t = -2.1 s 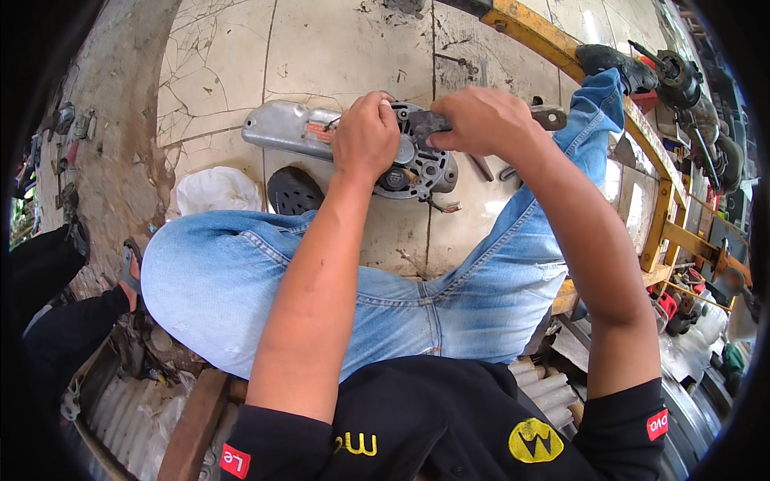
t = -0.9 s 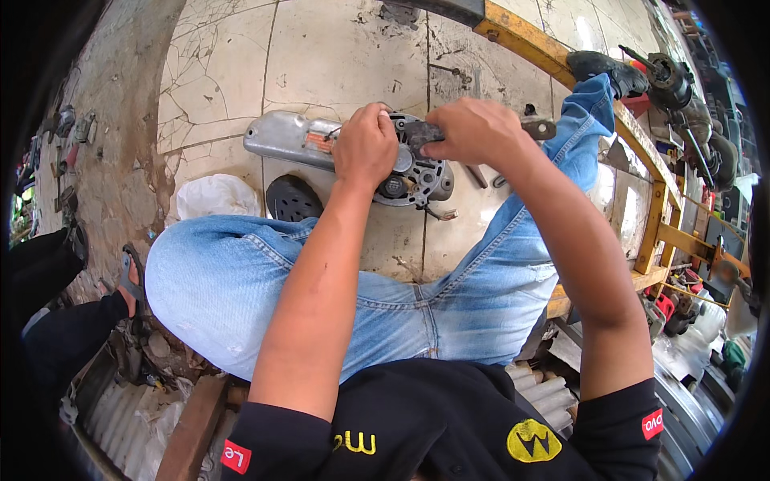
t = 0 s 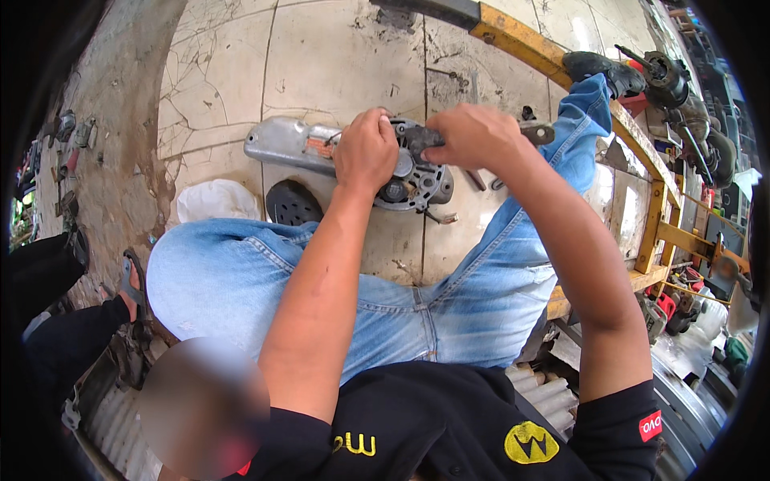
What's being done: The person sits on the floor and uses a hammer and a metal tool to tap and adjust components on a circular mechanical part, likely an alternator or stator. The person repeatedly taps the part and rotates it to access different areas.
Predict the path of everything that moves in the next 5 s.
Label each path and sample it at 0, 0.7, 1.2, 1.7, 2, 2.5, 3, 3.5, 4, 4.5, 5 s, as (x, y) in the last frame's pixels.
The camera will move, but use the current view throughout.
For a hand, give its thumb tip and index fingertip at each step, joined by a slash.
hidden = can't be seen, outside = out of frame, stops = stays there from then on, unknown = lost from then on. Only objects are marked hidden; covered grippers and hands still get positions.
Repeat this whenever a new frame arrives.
flat dark metal bar: (480, 137) (498, 140) (489, 190) (497, 184) (486, 189) (483, 187) (483, 174) (488, 172) (485, 181) (484, 176) (484, 174)
right hand: (435, 158)/(437, 139) (460, 135)/(476, 125) (458, 178)/(474, 169) (463, 174)/(474, 167) (451, 177)/(464, 170) (450, 176)/(467, 168) (457, 179)/(454, 164) (472, 184)/(457, 178) (463, 192)/(453, 184) stops

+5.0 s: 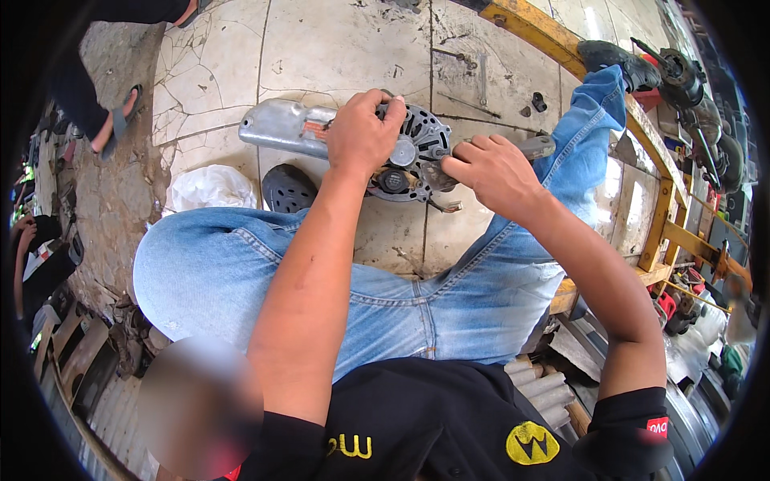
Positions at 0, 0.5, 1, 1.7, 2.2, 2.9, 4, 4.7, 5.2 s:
flat dark metal bar: (490, 161) (490, 159) (490, 161) (488, 162) (487, 166) (483, 176) (484, 177) (482, 181) (488, 174)
right hand: (470, 174)/(456, 170) (470, 170)/(457, 169) (467, 176)/(455, 171) (464, 176)/(452, 172) (462, 180)/(452, 175) (457, 185)/(447, 179) (448, 185)/(446, 179) (453, 189)/(446, 182) (464, 193)/(452, 177)

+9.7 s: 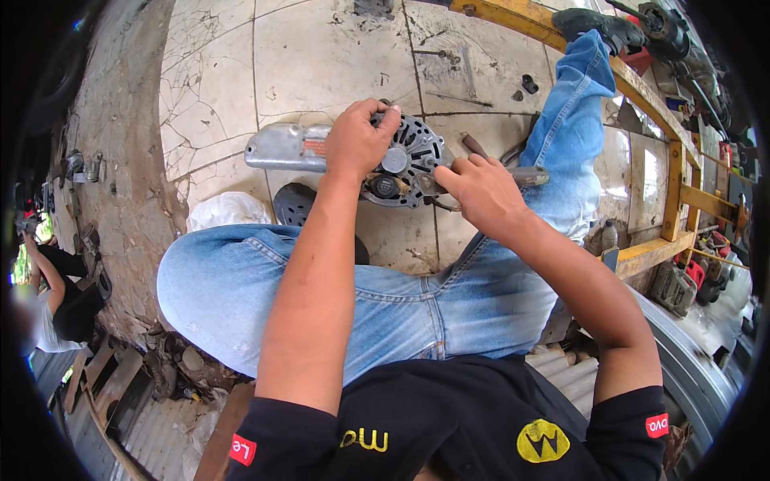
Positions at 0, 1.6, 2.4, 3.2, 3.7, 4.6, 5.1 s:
flat dark metal bar: (484, 180) (482, 181) (479, 184) (468, 155) (470, 155) (467, 165) (469, 165)
left hand: (397, 108)/(381, 112) (394, 114)/(382, 119) (400, 124)/(367, 117) (394, 115)/(370, 114) stops
right hand: (451, 188)/(446, 180) (461, 185)/(451, 175) (447, 189)/(444, 174) (427, 169)/(433, 155) (430, 170)/(432, 156) (425, 176)/(431, 161) (427, 176)/(433, 164)

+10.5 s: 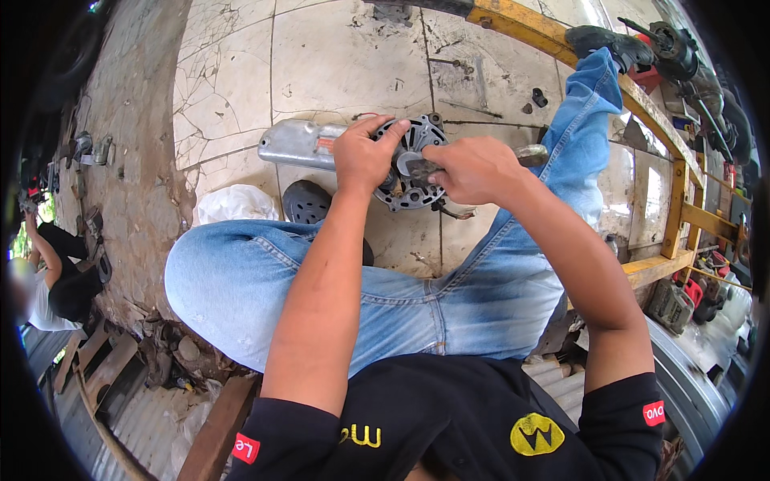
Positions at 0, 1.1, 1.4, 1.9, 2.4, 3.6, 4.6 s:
flat dark metal bar: (478, 164) (476, 159) (474, 160) (474, 159) (473, 160) (494, 137) (477, 159)
left hand: (407, 124)/(388, 120) (407, 124)/(387, 120) (407, 124)/(388, 120) (406, 124)/(386, 120) (402, 123)/(386, 120) (389, 126)/(375, 123) (364, 149)/(353, 127)
right hand: (441, 180)/(441, 169) (442, 178)/(436, 167) (440, 179)/(439, 166) (440, 179)/(437, 167) (439, 178)/(438, 166) (465, 113)/(472, 105) (449, 134)/(449, 125)

